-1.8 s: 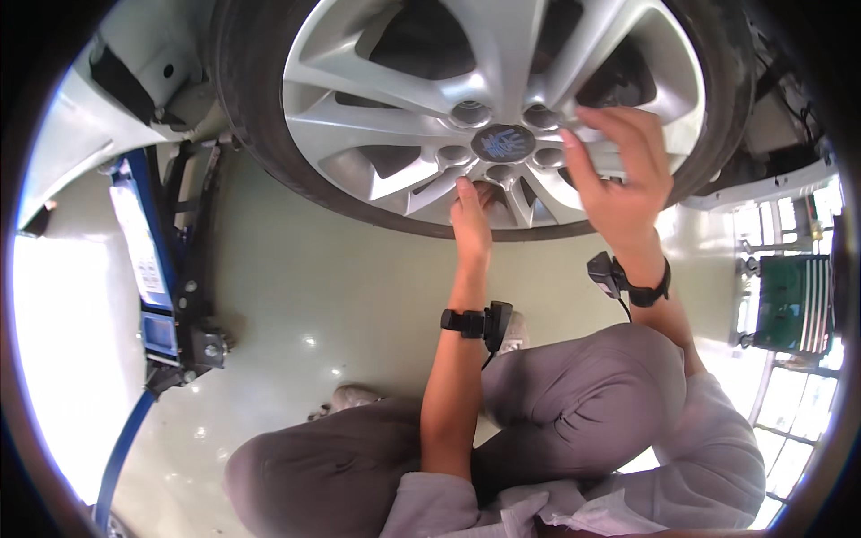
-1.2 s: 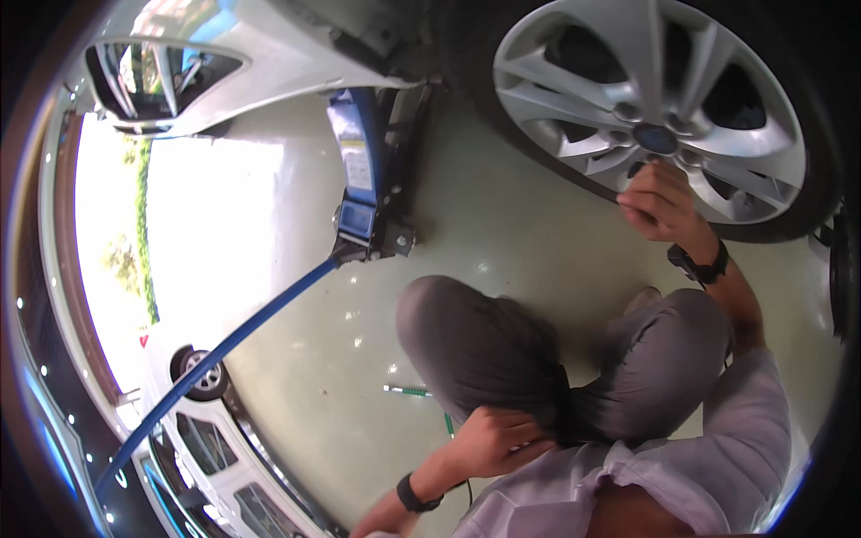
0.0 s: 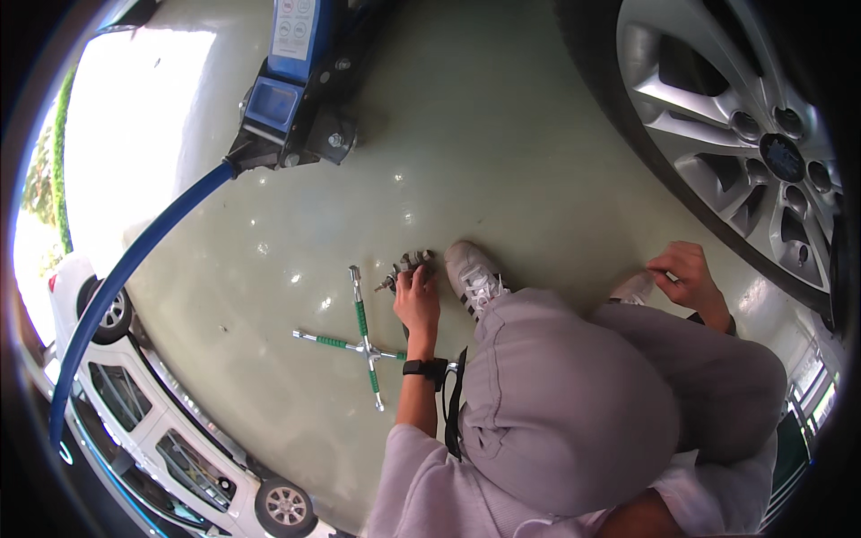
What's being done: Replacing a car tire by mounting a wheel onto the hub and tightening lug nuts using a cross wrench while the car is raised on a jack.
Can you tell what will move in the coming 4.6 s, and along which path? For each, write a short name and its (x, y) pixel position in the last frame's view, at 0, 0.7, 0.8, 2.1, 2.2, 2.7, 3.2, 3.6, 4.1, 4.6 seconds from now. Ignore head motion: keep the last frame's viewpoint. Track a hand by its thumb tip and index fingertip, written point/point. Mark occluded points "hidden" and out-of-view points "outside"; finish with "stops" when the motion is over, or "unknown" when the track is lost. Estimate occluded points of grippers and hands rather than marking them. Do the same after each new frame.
metal lug nut: (414, 268) (692, 179) (728, 187) (805, 157) stops
left hand: (432, 276)/(420, 265) (686, 194)/(694, 165) (722, 200)/(736, 179) (762, 180)/(785, 181) (767, 178)/(792, 182) (765, 163)/(803, 156) stops
right hand: (655, 271)/(655, 268) (699, 219)/(710, 201) (727, 226)/(737, 201) (804, 177)/(814, 178) (805, 178)/(816, 180) (807, 189)/(818, 189) (804, 183)/(817, 187) stops

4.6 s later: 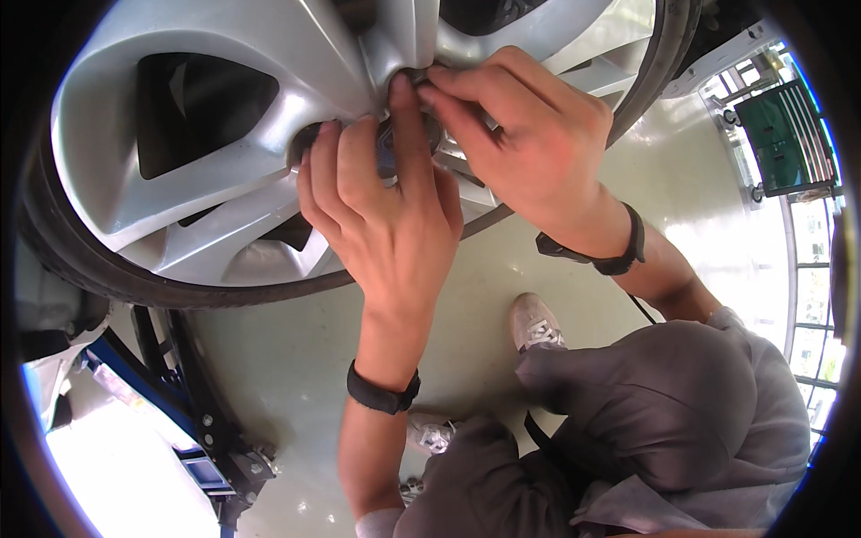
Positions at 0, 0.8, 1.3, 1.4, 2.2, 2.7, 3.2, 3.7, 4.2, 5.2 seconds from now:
metal lug nut: (413, 82) (407, 91) (402, 109) (393, 102) (395, 96) (410, 102) (392, 87) (406, 96) hidden hidden
left hand: (405, 165)/(404, 91) (420, 189)/(409, 133) (440, 156)/(386, 74) (440, 154)/(387, 70) (442, 189)/(387, 87) (426, 156)/(412, 84) (431, 171)/(382, 71) (453, 187)/(343, 100) (421, 149)/(363, 81) unknown
right hand: (444, 93)/(445, 77) (432, 106)/(436, 87) (424, 128)/(428, 94) (421, 129)/(424, 97) (422, 111)/(426, 91) (433, 103)/(442, 94) (424, 99)/(449, 96) (446, 117)/(442, 93) (448, 153)/(461, 135) (499, 136)/(493, 119)

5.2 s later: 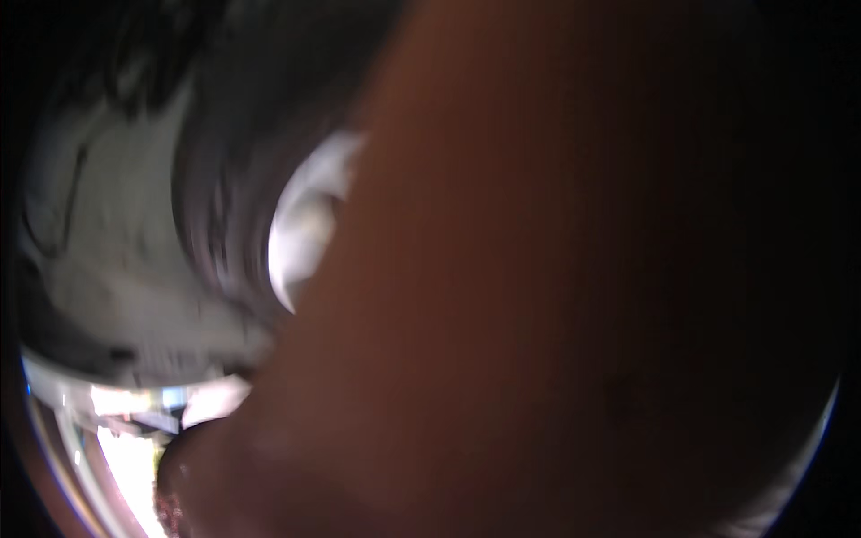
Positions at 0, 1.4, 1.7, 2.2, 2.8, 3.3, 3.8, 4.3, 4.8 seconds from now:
left hand: (497, 409)/(438, 286) (405, 352)/(338, 362) (483, 249)/(385, 279) (450, 253)/(378, 277) (467, 256)/(391, 280) (465, 265)/(384, 291) (460, 256)/(405, 288) (463, 254)/(401, 288) (464, 256)/(398, 293)
right hand: (503, 257)/(494, 249) (474, 255)/(462, 251) (478, 262)/(465, 260) (461, 271)/(454, 258) (459, 260)/(448, 257) (456, 267)/(450, 258) (449, 259)/(449, 252) stops

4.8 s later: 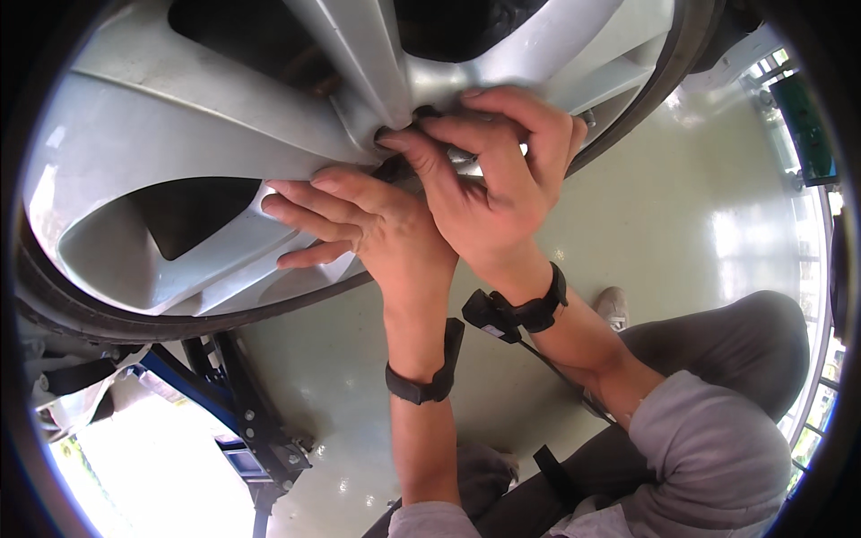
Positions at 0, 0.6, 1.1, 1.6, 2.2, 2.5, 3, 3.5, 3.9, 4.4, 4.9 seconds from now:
left hand: (419, 156)/(302, 176) (418, 160)/(291, 186) (417, 159)/(294, 177) (427, 160)/(299, 189) (420, 161)/(300, 176) (421, 161)/(299, 178) (419, 161)/(301, 175) (419, 158)/(304, 169) (419, 158)/(305, 168) (421, 157)/(305, 167) (421, 155)/(321, 158)
right hand: (402, 144)/(422, 115) (397, 149)/(428, 133) (404, 142)/(424, 130) (407, 147)/(423, 133) (399, 145)/(425, 129) (402, 147)/(425, 131) (404, 140)/(422, 124) (403, 139)/(429, 125) (404, 135)/(429, 121) (407, 130)/(430, 123) (417, 135)/(425, 117)

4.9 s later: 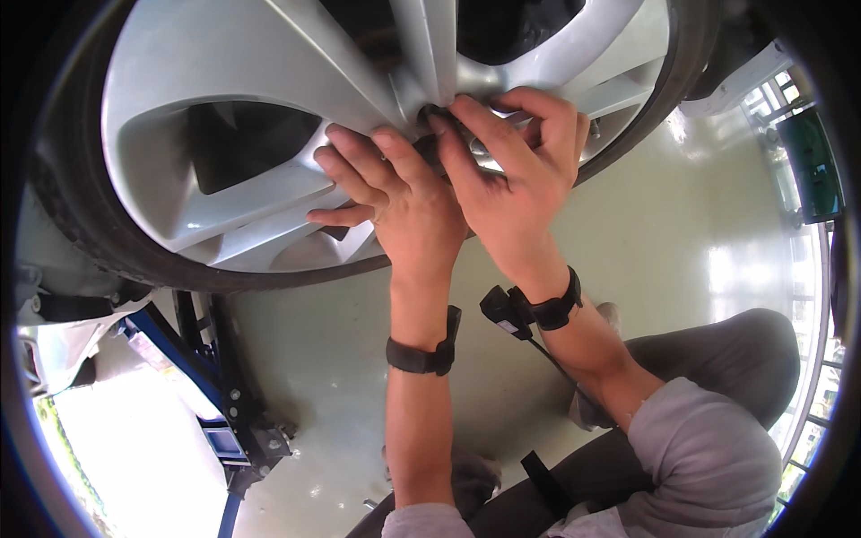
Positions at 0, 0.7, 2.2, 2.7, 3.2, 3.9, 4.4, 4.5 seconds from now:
car wheel with silver alloy rim: (428, 148) (428, 148) (428, 148) (428, 148) (428, 148) (431, 180) (453, 188) (451, 194)
left hand: (444, 148)/(365, 128) (497, 188)/(348, 214) (497, 187)/(353, 211) (529, 191)/(341, 185) (511, 154)/(332, 175) (530, 181)/(428, 184) (541, 187)/(431, 165) (540, 191)/(425, 172)
right hand: (445, 125)/(457, 108) (466, 131)/(446, 112) (453, 123)/(476, 111) (511, 112)/(546, 125) (519, 112)/(552, 131) (619, 123)/(671, 92) (599, 128)/(658, 101) (598, 133)/(656, 102)

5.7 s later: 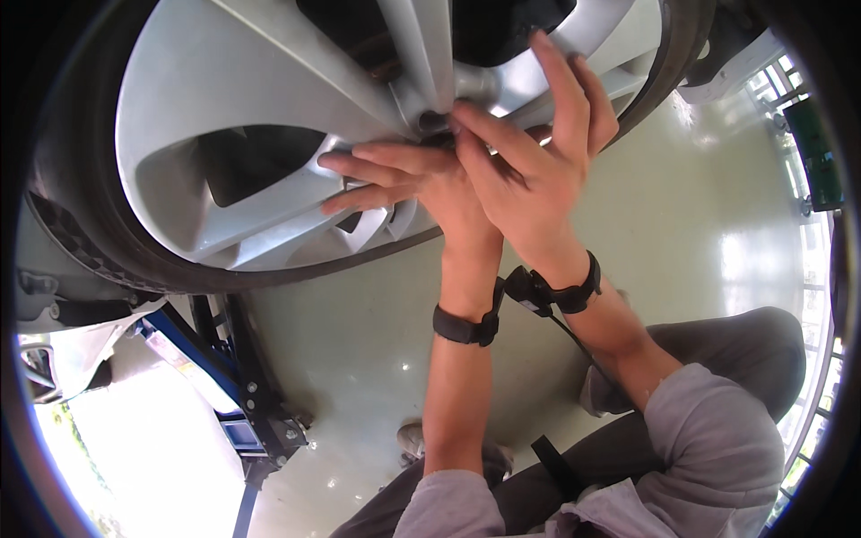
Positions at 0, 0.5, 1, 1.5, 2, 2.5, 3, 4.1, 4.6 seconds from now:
metal lug nut: (440, 122) (447, 111) (449, 108) (443, 108) (448, 106) (445, 105) (450, 103) stops
left hand: (482, 132)/(389, 127) (477, 126)/(377, 127) (474, 122)/(364, 132) (472, 119)/(359, 132) (471, 117)/(354, 126) (470, 110)/(351, 129) (472, 111)/(351, 131) (471, 118)/(363, 122) (469, 118)/(371, 119)
right hand: (469, 130)/(465, 107) (473, 122)/(459, 104) (492, 139)/(467, 109) (493, 141)/(469, 106) (496, 131)/(481, 98) (492, 129)/(476, 90) (490, 135)/(463, 96) (485, 133)/(461, 100) (497, 130)/(473, 96)

